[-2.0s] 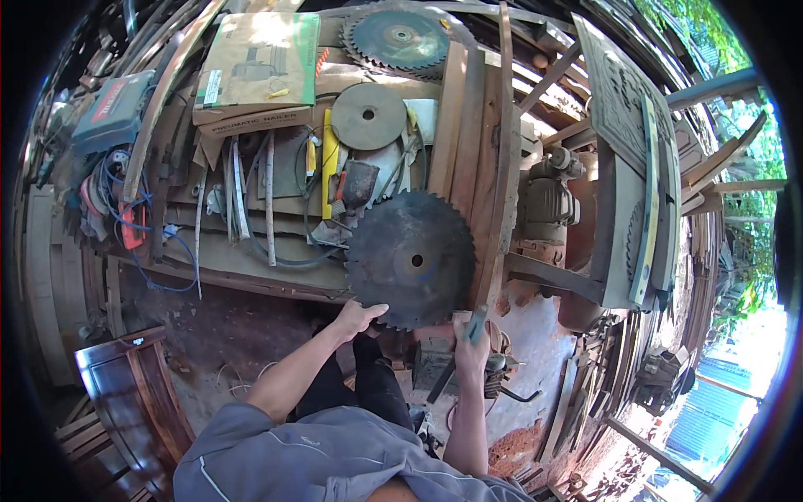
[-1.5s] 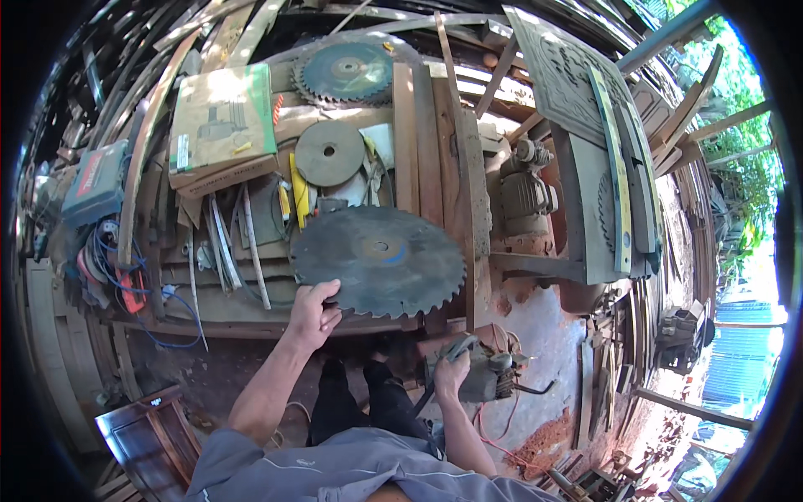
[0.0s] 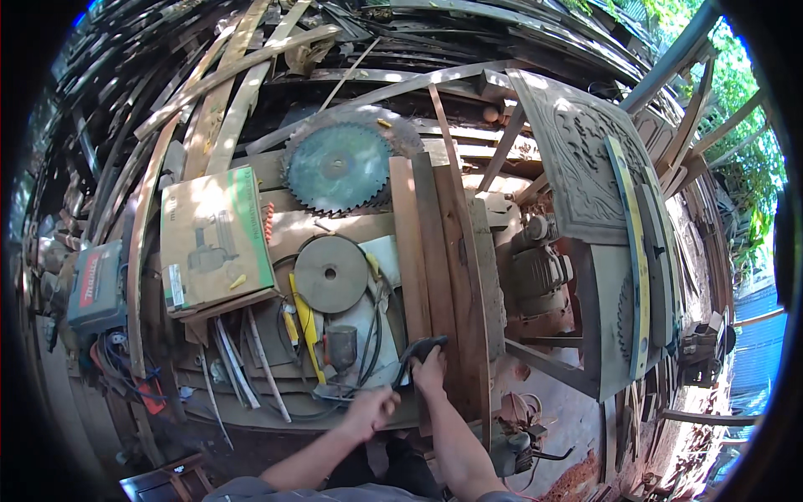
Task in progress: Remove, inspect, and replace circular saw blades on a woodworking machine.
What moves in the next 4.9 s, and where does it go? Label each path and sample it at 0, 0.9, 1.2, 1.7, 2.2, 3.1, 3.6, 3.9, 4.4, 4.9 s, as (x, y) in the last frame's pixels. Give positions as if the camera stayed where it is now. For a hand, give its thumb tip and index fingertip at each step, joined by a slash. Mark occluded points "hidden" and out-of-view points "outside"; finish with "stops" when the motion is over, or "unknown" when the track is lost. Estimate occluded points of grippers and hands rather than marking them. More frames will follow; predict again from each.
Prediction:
metal claw hammer: (417, 354) outside outside outside outside outside outside outside outside outside
small metal bushing ring: (394, 398) outside outside outside outside outside hidden hidden hidden (667, 499)
left hand: (386, 386)/(395, 401) outside/(384, 499) outside outside outside outside (646, 484)/(642, 486) (627, 460)/(625, 458) (655, 470)/(653, 470) (668, 498)/(665, 500)
right hand: (412, 360)/(439, 346) outside outside outside outside outside outside outside outside outside

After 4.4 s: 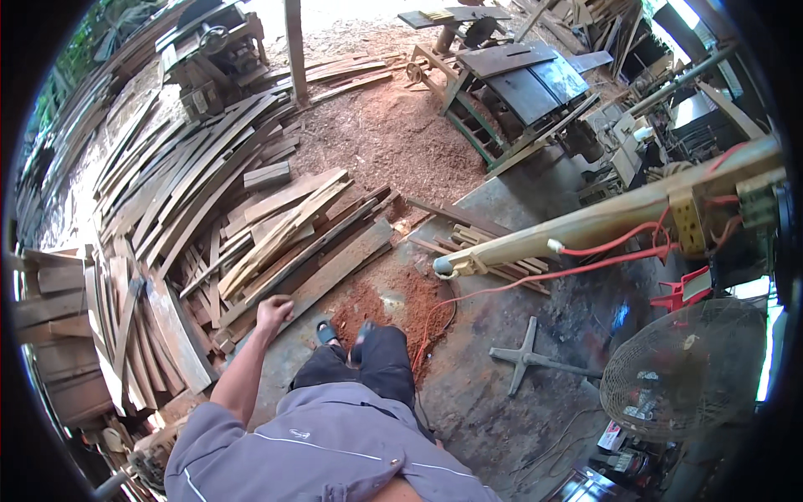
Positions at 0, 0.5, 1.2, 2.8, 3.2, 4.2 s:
metal claw hammer: (441, 368) (443, 305) (465, 133) (428, 7) (429, 5) (453, 17)
small metal bushing ring: hidden (395, 148) (428, 86) (394, 2) hidden hidden
left hand: (289, 304)/(290, 304) (393, 146)/(398, 152) (419, 82)/(426, 85) (395, 1)/(394, 2) outside outside
right hand: (414, 408)/(415, 414) (442, 314)/(447, 316) (455, 134)/(458, 142) (423, 9)/(425, 13) (424, 7)/(426, 12) (452, 21)/(455, 24)

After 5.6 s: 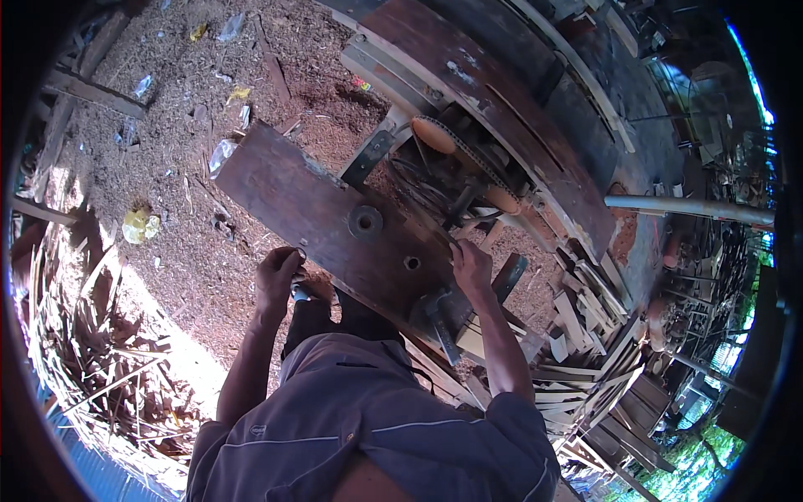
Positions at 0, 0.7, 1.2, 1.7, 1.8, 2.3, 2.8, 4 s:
stained circular saw blade: (427, 226) (447, 240) (391, 191) (286, 172) (285, 176) (298, 180) (281, 182) (281, 182)
small metal bushing ring: (301, 255) (305, 255) (269, 251) (234, 247) (228, 246) (274, 180) stops
left hand: (295, 255)/(297, 252) (300, 254)/(304, 253) (290, 257)/(293, 254) (221, 250)/(224, 247) (223, 246)/(226, 245) (270, 180)/(268, 177) stops
right hand: (453, 246)/(458, 247) (487, 269)/(488, 264) (503, 220)/(501, 210) (346, 183)/(352, 178) (343, 190)/(345, 186) (350, 199)/(361, 220) (330, 213)/(349, 223) (425, 345)/(435, 345)

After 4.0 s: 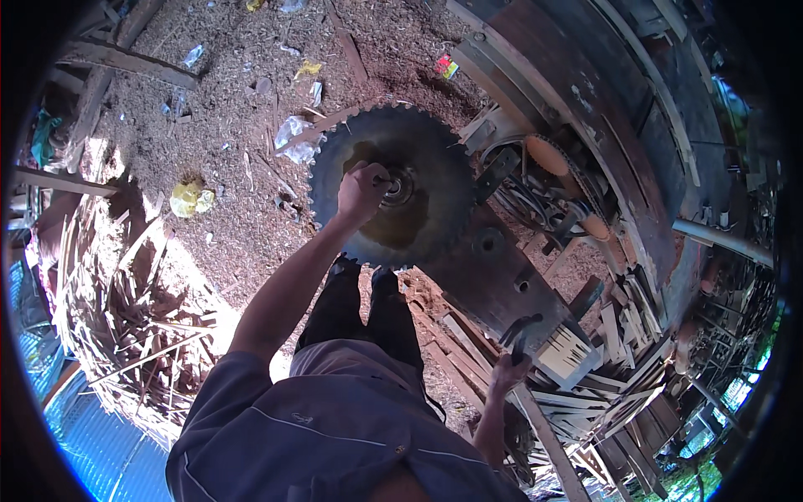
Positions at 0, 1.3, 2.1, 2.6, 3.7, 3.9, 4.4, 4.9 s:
metal claw hammer: (518, 341) (418, 205) (411, 201) (415, 208) (410, 200) (407, 206) (404, 209) (416, 213)
left hand: (387, 184)/(384, 177) (390, 196)/(394, 177) (389, 210)/(390, 188) (388, 209)/(390, 186) (377, 210)/(381, 184) stops
right hand: (510, 356)/(518, 357) (413, 219)/(428, 212) (406, 214)/(421, 200) (415, 222)/(431, 208) (404, 219)/(417, 208) (404, 220)/(416, 212) (401, 228)/(414, 221) (413, 231)/(427, 225)

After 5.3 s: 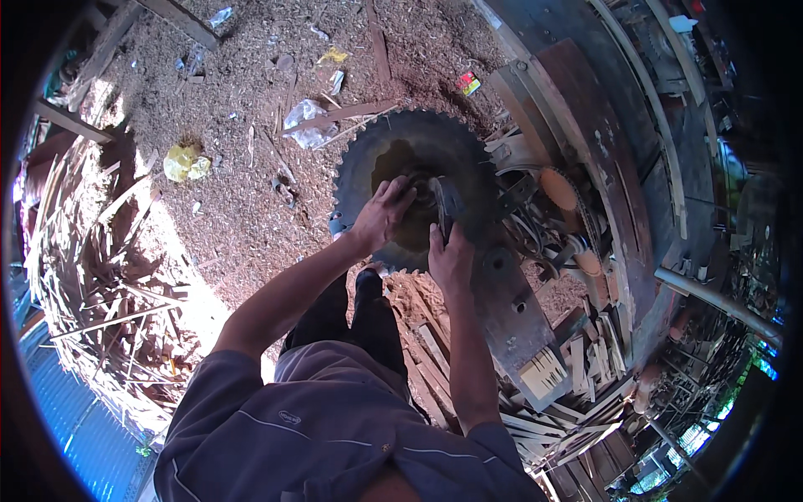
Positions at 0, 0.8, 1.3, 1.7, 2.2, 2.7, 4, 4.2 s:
metal claw hammer: (445, 210) (435, 215) (438, 220) (446, 208) (432, 211) (443, 212) (502, 357) (506, 357)
left hand: (405, 214)/(414, 189) (403, 206)/(406, 180) (398, 207)/(412, 182) (399, 209)/(413, 184) (403, 204)/(407, 177) (399, 208)/(415, 183) (401, 208)/(410, 186) (394, 184)/(400, 161)
right hand: (430, 230)/(442, 227) (425, 229)/(435, 231) (428, 236)/(442, 233) (431, 223)/(445, 219) (421, 229)/(431, 227) (429, 230)/(439, 233) (476, 351)/(482, 359) (491, 354)/(500, 363)

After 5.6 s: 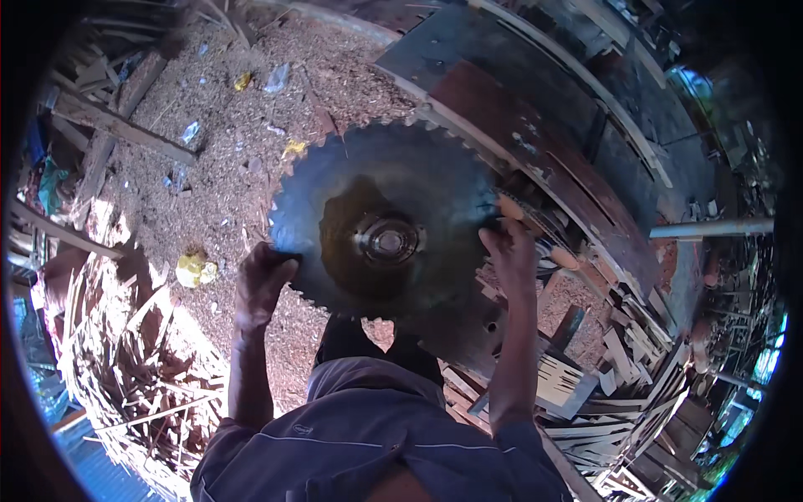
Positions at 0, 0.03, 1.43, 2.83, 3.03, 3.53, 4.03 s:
stained circular saw blade: (386, 231) (394, 230) (525, 324) (517, 309) (512, 308) (503, 304) (501, 303)
left hand: (296, 265)/(290, 258) (300, 260)/(293, 250) (474, 284)/(481, 270) (460, 273)/(474, 267) (454, 273)/(470, 267) (450, 270)/(463, 267) (446, 271)/(460, 265)
right hand: (482, 232)/(490, 237) (496, 235)/(503, 239) (564, 365)/(573, 358) (559, 348)/(563, 334) (553, 346)/(557, 331) (541, 341)/(545, 325) (542, 339)/(543, 324)

